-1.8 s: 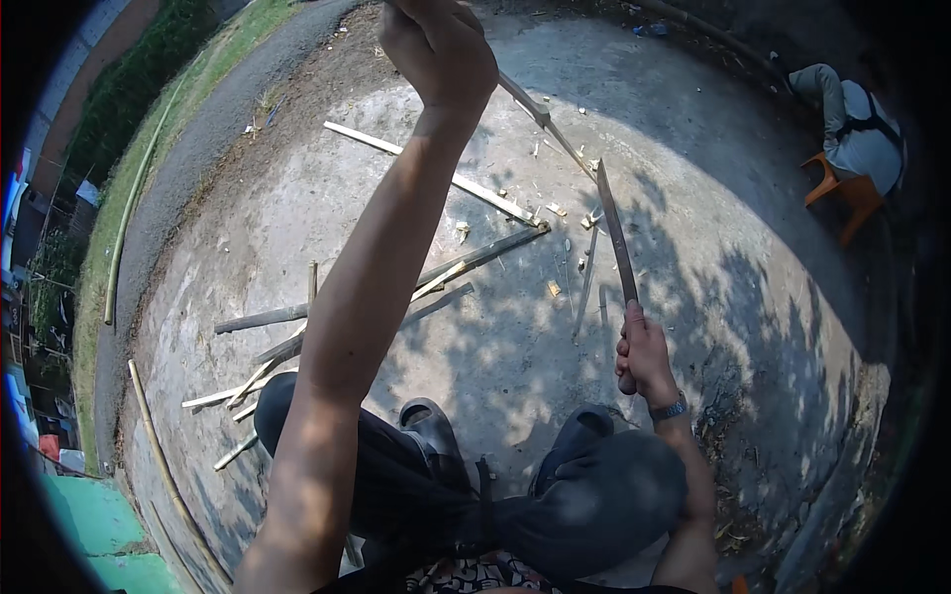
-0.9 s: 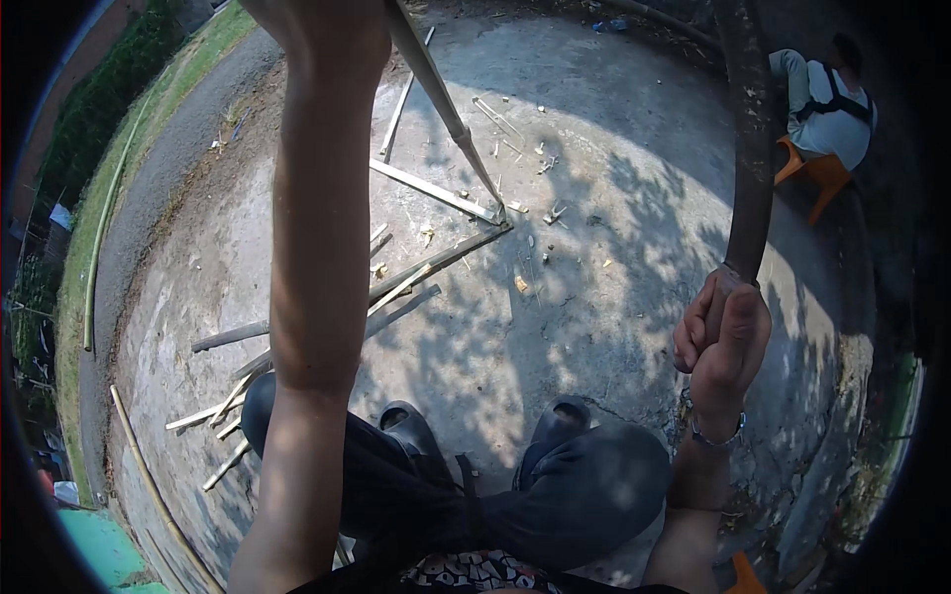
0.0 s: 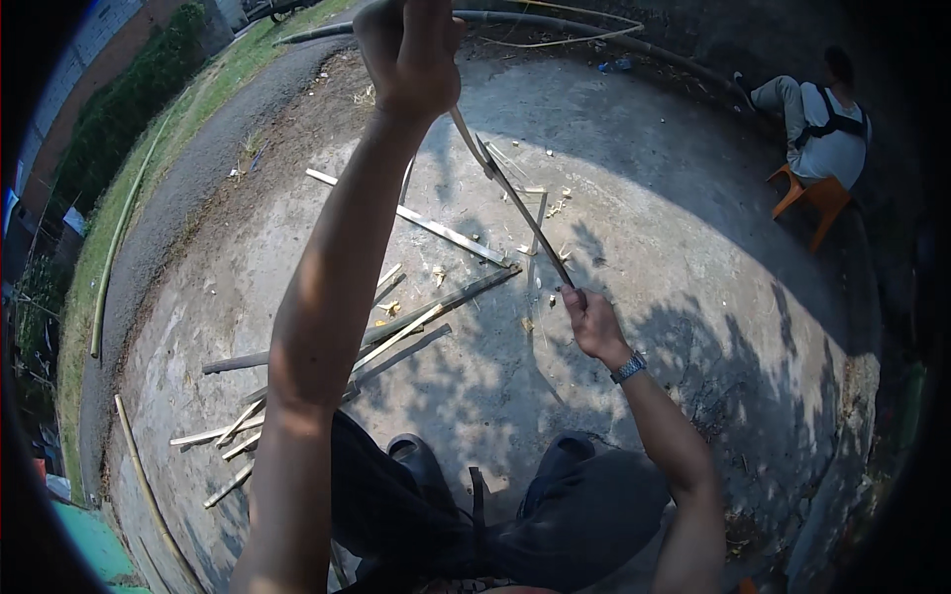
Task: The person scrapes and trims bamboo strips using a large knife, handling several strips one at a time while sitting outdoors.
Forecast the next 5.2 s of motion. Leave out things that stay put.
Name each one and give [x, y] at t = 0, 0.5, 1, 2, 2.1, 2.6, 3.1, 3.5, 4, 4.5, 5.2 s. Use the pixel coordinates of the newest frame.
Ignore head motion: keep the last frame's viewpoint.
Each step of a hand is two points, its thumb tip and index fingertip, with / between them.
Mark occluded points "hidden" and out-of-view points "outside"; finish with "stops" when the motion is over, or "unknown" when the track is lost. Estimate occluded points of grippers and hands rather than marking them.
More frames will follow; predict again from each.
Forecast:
large machete knife: [535, 230] [540, 179] [552, 180] [532, 226] [538, 213] [526, 245] [625, 220] [583, 253] [566, 191] [597, 277] [614, 172]
long split bamboo strip: [458, 122] [461, 92] [439, 35] [406, 105] [420, 108] [429, 126] [403, 131] [403, 126] [390, 134] [372, 139] [408, 124]
left hand: outside/[414, 30] outside/[440, 3] outside [346, 13]/[334, 51] [364, 13]/[355, 51] [353, 2]/[339, 44] [274, 40]/[264, 81] [264, 40]/[256, 75] [231, 48]/[228, 80] [180, 72]/[214, 92] [223, 19]/[241, 53]
right hand: [572, 279]/[584, 305] [563, 261]/[572, 282] [588, 217]/[579, 265] [569, 256]/[555, 298] [566, 265]/[580, 288] [552, 279]/[563, 302] [630, 287]/[612, 314] [589, 283]/[596, 311] [557, 286]/[564, 293] [605, 319]/[605, 346] [596, 253]/[571, 274]

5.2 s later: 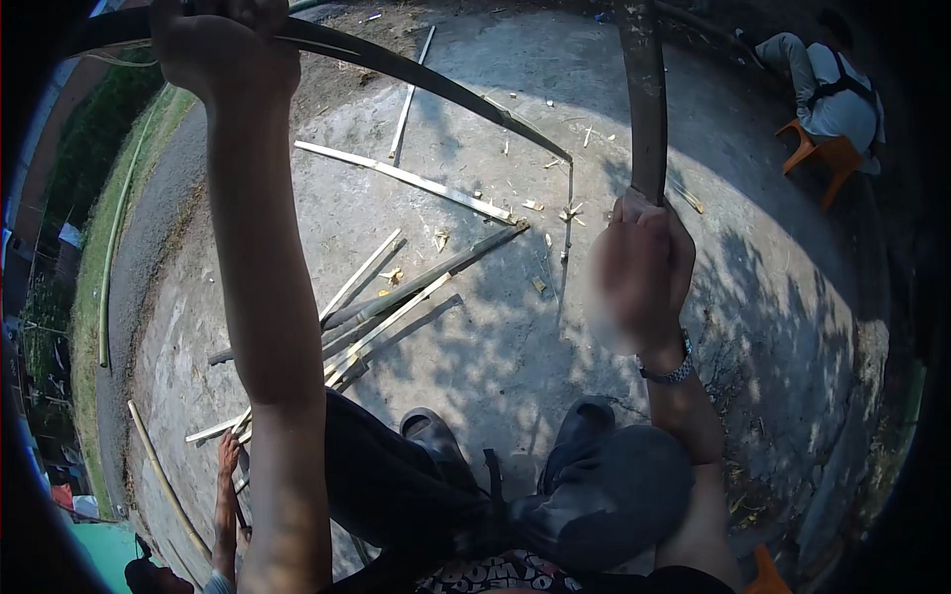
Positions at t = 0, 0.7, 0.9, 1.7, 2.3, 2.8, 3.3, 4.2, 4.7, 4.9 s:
large machete knife: [648, 111] [808, 135] [611, 262] [636, 320] [591, 335] [598, 315] [594, 226] [657, 95] [580, 146] [705, 60]
long split bamboo strip: [394, 65] [413, 66] [422, 44] [506, 279] [537, 264] [461, 166] [464, 150] [486, 21] [518, 32] [447, 27]
left hand: outside/[187, 16] outside outside/[188, 12] [406, 383]/[422, 401] [566, 247]/[547, 227] outside/[527, 8] unknown
right hand: [633, 206]/[600, 230] [755, 251]/[693, 231] [604, 286]/[602, 315] [614, 361]/[618, 373] [577, 394]/[578, 406] [576, 376]/[582, 390] [582, 325]/[585, 335] [704, 147]/[656, 194] [609, 146]/[593, 190] [691, 102]/[649, 150]

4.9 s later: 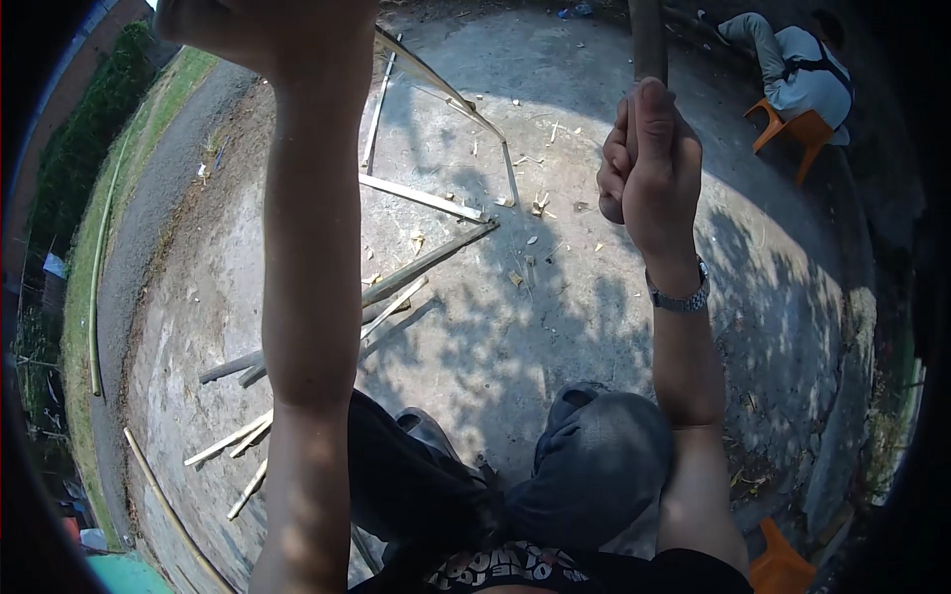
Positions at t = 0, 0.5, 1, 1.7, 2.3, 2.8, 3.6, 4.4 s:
large machete knife: [649, 52] [533, 65] [500, 139] [533, 170] [502, 218] [568, 202] [561, 182] [524, 147]
long split bamboo strip: [404, 53] [401, 63] [312, 37] [262, 43] [305, 77] [352, 69] [321, 77] [336, 86]
right hand: [637, 92]/[604, 140] [562, 84]/[555, 143] [509, 170]/[510, 211] [529, 179]/[534, 212] [507, 224]/[518, 251] [565, 243]/[561, 267] [583, 234]/[592, 265] [532, 236]/[545, 251]

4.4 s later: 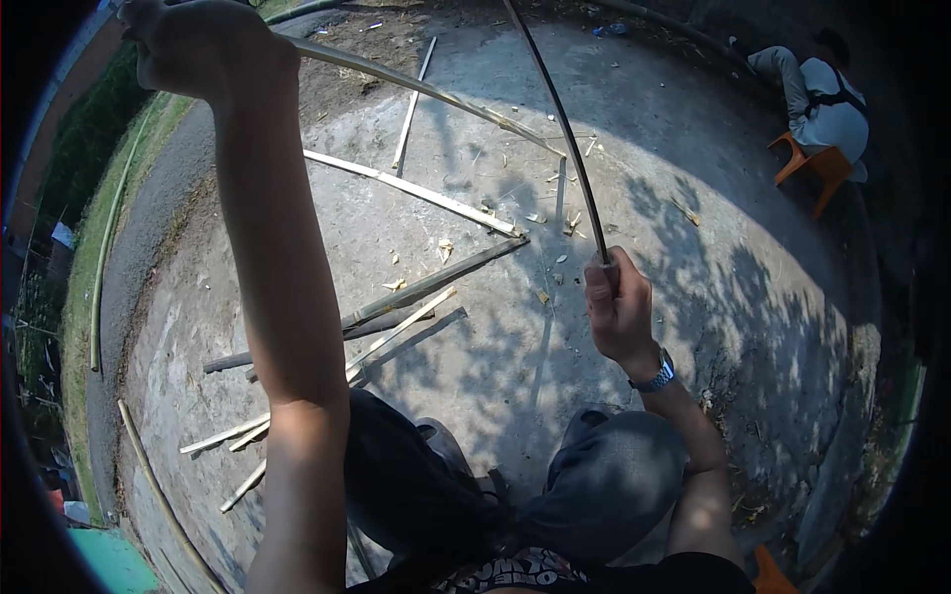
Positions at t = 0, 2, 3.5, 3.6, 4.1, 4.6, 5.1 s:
large machete knife: [580, 166] [515, 290] [488, 347] [520, 312] [584, 258] [646, 254] [605, 282]
long split bamboo strip: [398, 77] [441, 309] [484, 306] [477, 312] [489, 341] [509, 358] [492, 360]
left hand: [136, 16]/[178, 7] [246, 395]/[267, 378] [436, 373]/[425, 381] [432, 378]/[422, 386] [427, 406]/[416, 412] [410, 429]/[402, 431] [388, 431]/[379, 434]
right hand: [582, 258]/[590, 272] [542, 347]/[555, 359] [542, 369]/[564, 367] [571, 336]/[591, 343] [602, 302]/[618, 314] [645, 285]/[655, 301] [631, 325]/[640, 337]

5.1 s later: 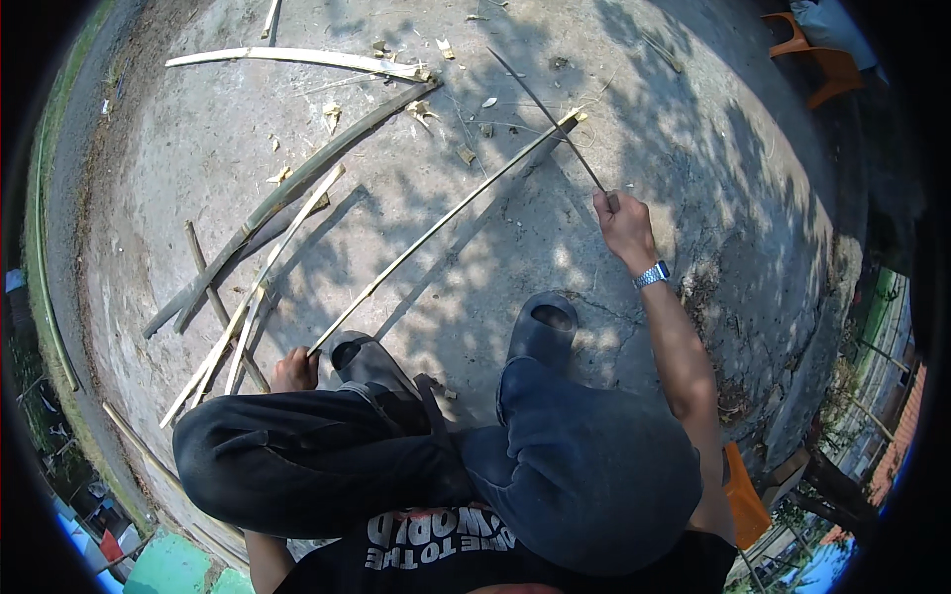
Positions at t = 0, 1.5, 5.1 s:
large machete knife: [562, 132] [577, 144] [591, 202]
long split bamboo strip: [423, 238] [436, 240] [246, 190]
left hand: [317, 350]/[309, 355] [320, 349]/[311, 348] [75, 212]/[63, 255]
right hand: [600, 192]/[612, 207] [593, 203]/[614, 218] [609, 275]/[600, 308]

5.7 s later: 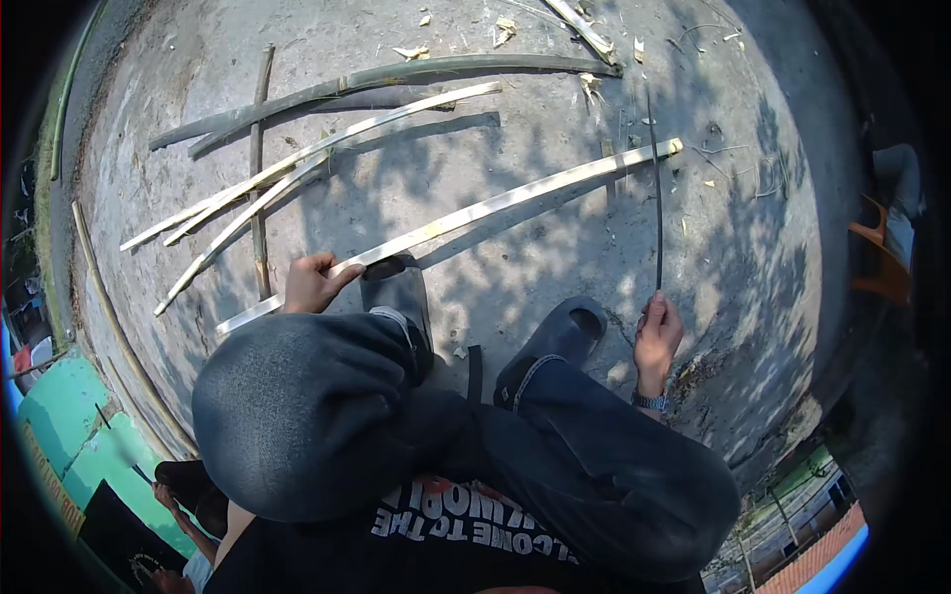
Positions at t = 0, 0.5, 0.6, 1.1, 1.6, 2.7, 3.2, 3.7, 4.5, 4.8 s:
large machete knife: [658, 208] [697, 222] [701, 213] [759, 232] [675, 175] [700, 214] [738, 237] [714, 230] [687, 200] [595, 194]
long split bamboo strip: [446, 224] [475, 196] [477, 195] [479, 192] [467, 176] [483, 193] [449, 193] [455, 192] [523, 203] [518, 208]
left hand: [359, 266]/[335, 275] [360, 237]/[331, 247] [365, 233]/[334, 244] [341, 237]/[312, 248] [332, 235]/[296, 248] [346, 236]/[310, 245] [304, 249]/[277, 258] [318, 246]/[290, 251] [452, 236]/[442, 227] [423, 242]/[419, 233]
right hand: [659, 289]/[646, 310] [702, 277]/[702, 297] [704, 270]/[705, 290] [745, 273]/[736, 294] [679, 257]/[680, 281] [706, 261]/[709, 287] [726, 265]/[711, 293] [722, 254]/[699, 271] [665, 260]/[663, 282] [622, 262]/[632, 287]

